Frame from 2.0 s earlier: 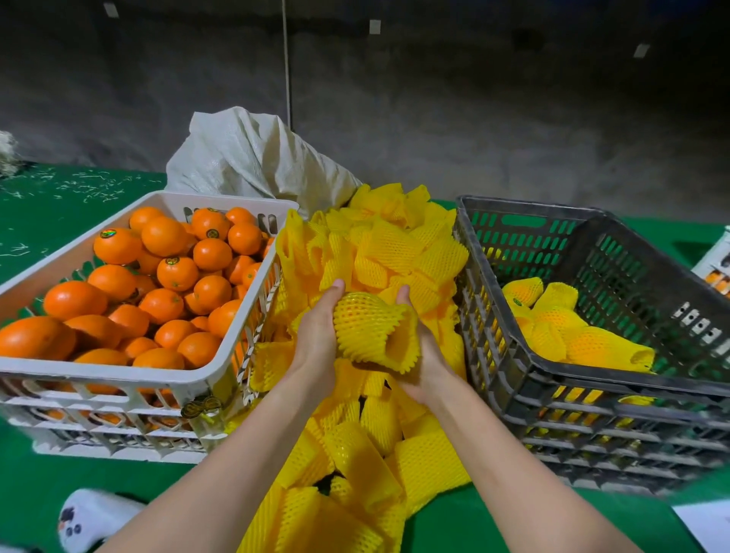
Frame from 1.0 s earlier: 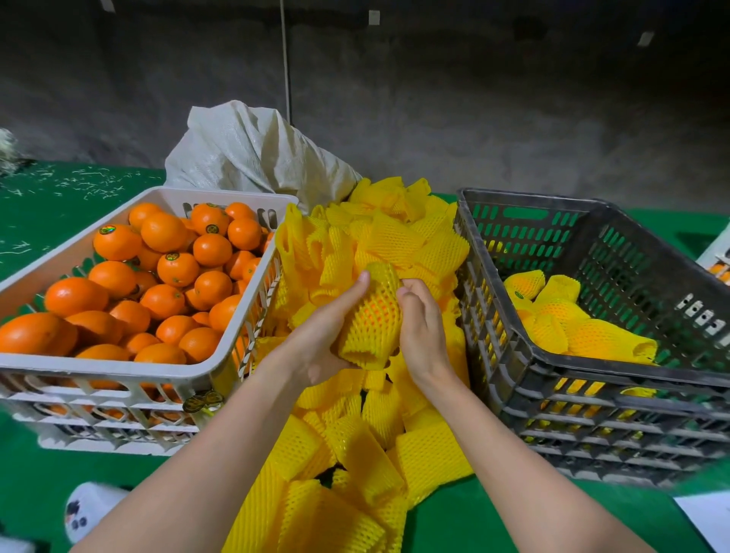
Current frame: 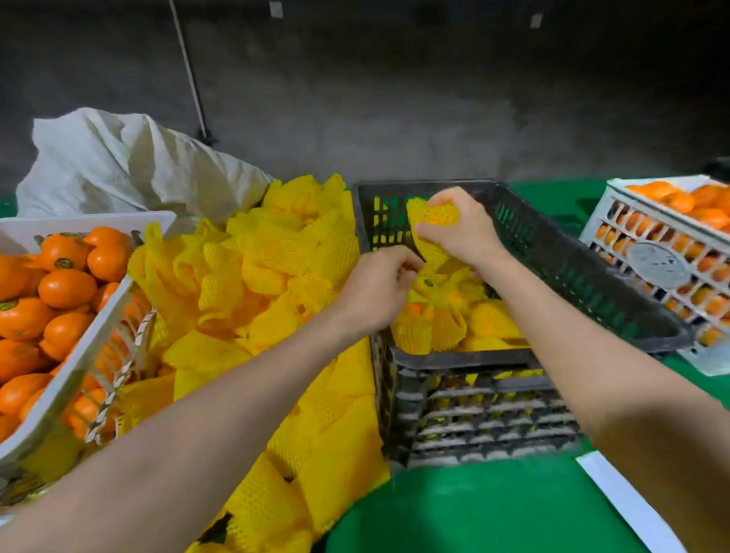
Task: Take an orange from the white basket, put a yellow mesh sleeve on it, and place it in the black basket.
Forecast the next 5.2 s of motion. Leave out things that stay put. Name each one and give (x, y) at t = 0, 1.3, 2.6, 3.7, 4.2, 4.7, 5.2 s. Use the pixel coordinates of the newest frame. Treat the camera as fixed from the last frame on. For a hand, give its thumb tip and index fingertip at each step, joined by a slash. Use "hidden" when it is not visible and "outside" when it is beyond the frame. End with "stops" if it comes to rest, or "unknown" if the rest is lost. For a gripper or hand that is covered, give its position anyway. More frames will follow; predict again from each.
yellow mesh sleeve: hidden (187, 390) (110, 359) outside outside outside outside
left hand: (408, 270)/(419, 264) (139, 311)/(150, 301) (91, 338)/(116, 308) outside outside outside outside
right hand: (417, 224)/(427, 204) (185, 404)/(188, 357) (143, 347)/(108, 324) (30, 543)/outside (62, 528)/(5, 542) (29, 490)/(29, 502) (25, 466)/(46, 467)

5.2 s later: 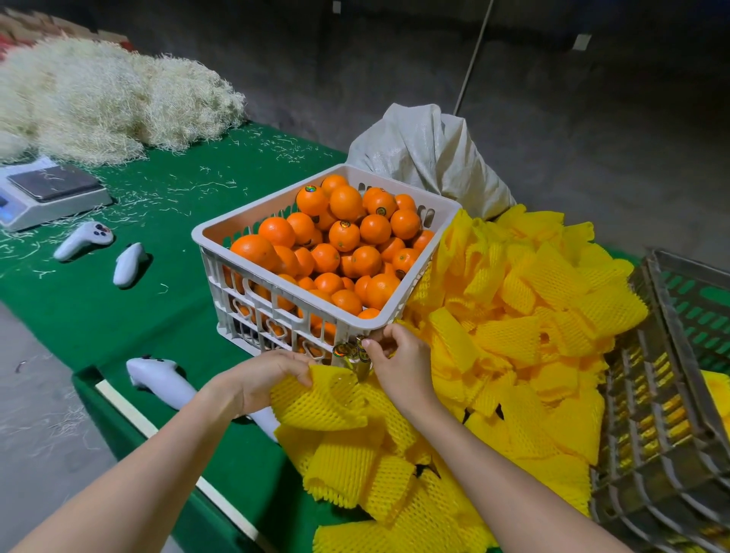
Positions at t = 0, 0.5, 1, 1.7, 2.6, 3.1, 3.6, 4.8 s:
yellow mesh sleeve: (319, 399) (345, 376) (392, 366) (309, 248) (411, 280) (529, 354) (519, 368) (530, 357)
orange: (252, 250) (252, 250) (252, 250) hidden (375, 224) (500, 294) hidden (527, 346)
left hand: (311, 387)/(320, 385) (333, 372)/(354, 361) (377, 354)/(391, 343) (306, 225)/(303, 235) (385, 228)/(397, 209) (513, 301)/(515, 290) (509, 312)/(517, 312) (505, 281)/(492, 311)
right hand: (364, 339)/(372, 348) (376, 339)/(379, 347) (410, 307)/(415, 314) (345, 236)/(350, 246) (429, 257)/(424, 253) (529, 309)/(526, 305) (533, 338)/(541, 348) (544, 313)/(524, 318)

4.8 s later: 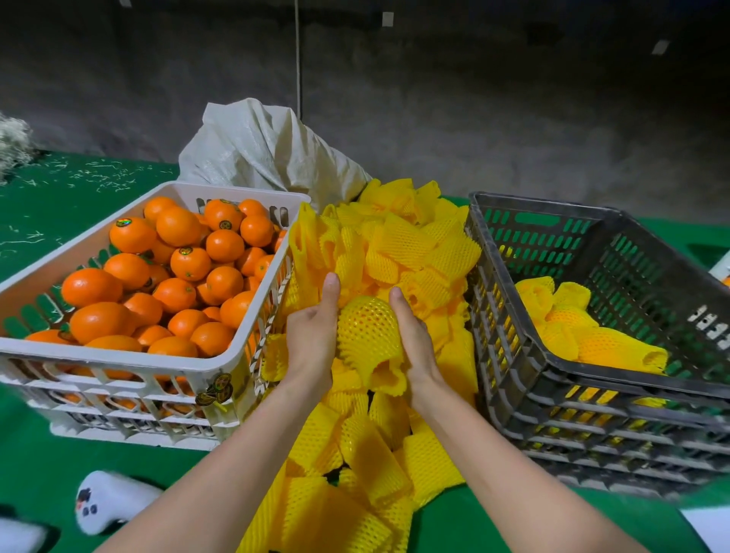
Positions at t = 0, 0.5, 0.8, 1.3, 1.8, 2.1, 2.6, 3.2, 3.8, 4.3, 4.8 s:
yellow mesh sleeve: (371, 340) (377, 329) (375, 330) (382, 338) (385, 325) (408, 313) (594, 248) (592, 303) (613, 314) stops
orange: (370, 328) (378, 335) (375, 336) (382, 338) (385, 330) (408, 312) (597, 247) (593, 306) (609, 314) stops
yellow mesh sleeve: hidden hidden hidden hidden hidden hidden hidden hidden hidden (400, 369) (350, 332)
left hand: (335, 271)/(344, 299) (337, 276)/(340, 318) (340, 273)/(354, 308) (381, 295)/(404, 311) (401, 305)/(404, 302) (397, 269)/(402, 272) (535, 263)/(537, 255) (581, 324)/(561, 309) (450, 256)/(464, 256) (346, 332)/(354, 333) (350, 342)/(345, 325)

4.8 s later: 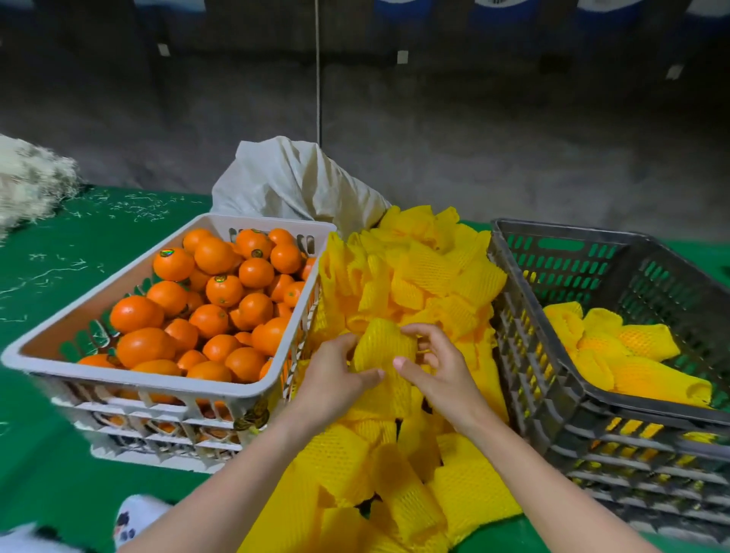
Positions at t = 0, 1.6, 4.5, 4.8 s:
yellow mesh sleeve: (384, 359) (259, 342) (430, 352) (429, 355)
orange: hidden (249, 269) (428, 340) (428, 348)
left hand: (385, 369)/(379, 352) (243, 255)/(263, 253) (400, 301)/(403, 342) (400, 305)/(395, 346)
right hand: (391, 360)/(395, 331) (289, 310)/(281, 308) (450, 327)/(436, 332) (452, 315)/(429, 330)

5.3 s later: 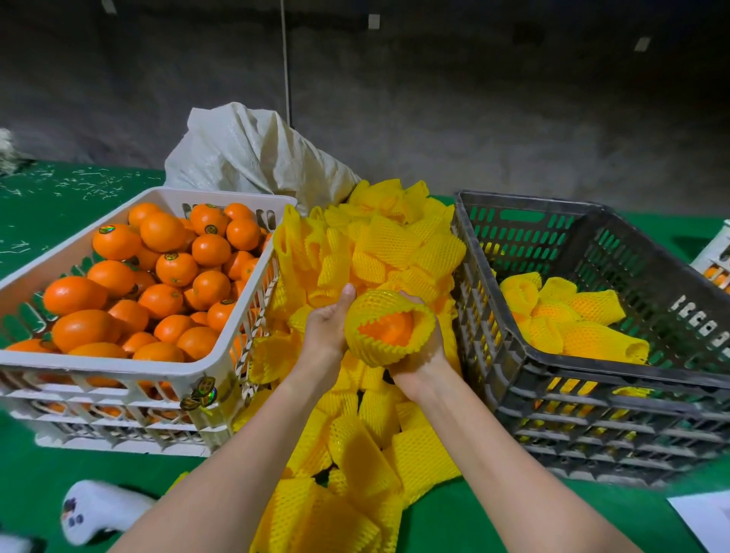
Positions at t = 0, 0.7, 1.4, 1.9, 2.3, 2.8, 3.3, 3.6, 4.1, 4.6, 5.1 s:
yellow mesh sleeve: (388, 326) (385, 345) (382, 345) (379, 365) (461, 297) (576, 273) (541, 298) (557, 305) stops
orange: (388, 327) (386, 344) (382, 341) (376, 365) (461, 297) (579, 275) (543, 300) (556, 305) stops
yellow mesh sleeve: hidden hidden hidden hidden hidden hidden hidden hidden (316, 337) (342, 298) (289, 313)
left hand: (351, 286)/(369, 317) (389, 301)/(403, 320) (359, 293)/(344, 339) (382, 294)/(350, 326) (408, 257)/(417, 267) (546, 310)/(540, 296) (541, 293)/(546, 285) (434, 254)/(444, 248) (301, 283)/(310, 279) (293, 292)/(282, 270) (291, 307)/(269, 319)
right hand: (396, 293)/(380, 300) (399, 287)/(413, 318) (394, 303)/(376, 304) (386, 351)/(362, 317) (436, 292)/(457, 258) (551, 275)/(569, 253) (529, 306)/(533, 262) (487, 259)/(484, 242) (326, 361)/(325, 323) (366, 325)/(358, 312) (295, 287)/(299, 270)

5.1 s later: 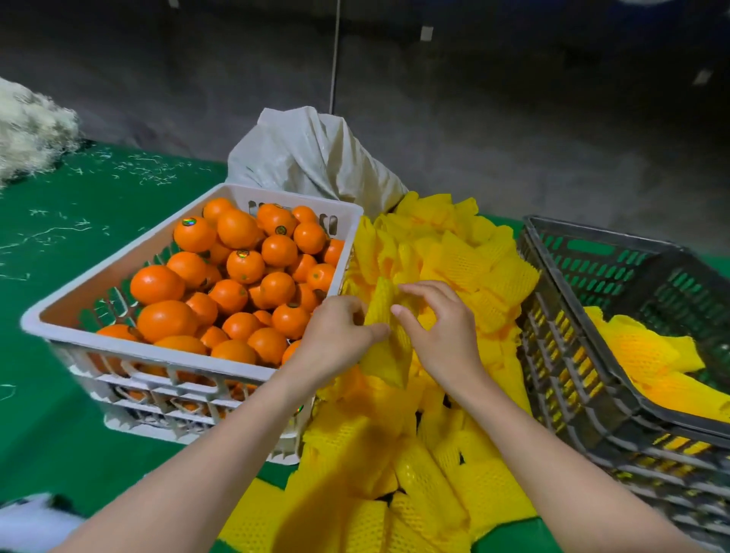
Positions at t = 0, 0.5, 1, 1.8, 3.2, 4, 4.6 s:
yellow mesh sleeve: (386, 331) (313, 301) (327, 320) (327, 310) (316, 366) (296, 354) (305, 354)
left hand: (389, 324)/(364, 334) (312, 283)/(319, 270) (310, 244)/(298, 290) (321, 274)/(323, 281) (297, 330)/(311, 334) (278, 331)/(298, 318) (301, 343)/(316, 320)
right hand: (393, 304)/(397, 287) (348, 272)/(331, 284) (357, 321)/(331, 314) (359, 312)/(360, 326) (326, 358)/(343, 352) (353, 336)/(364, 341) (342, 350)/(346, 356)

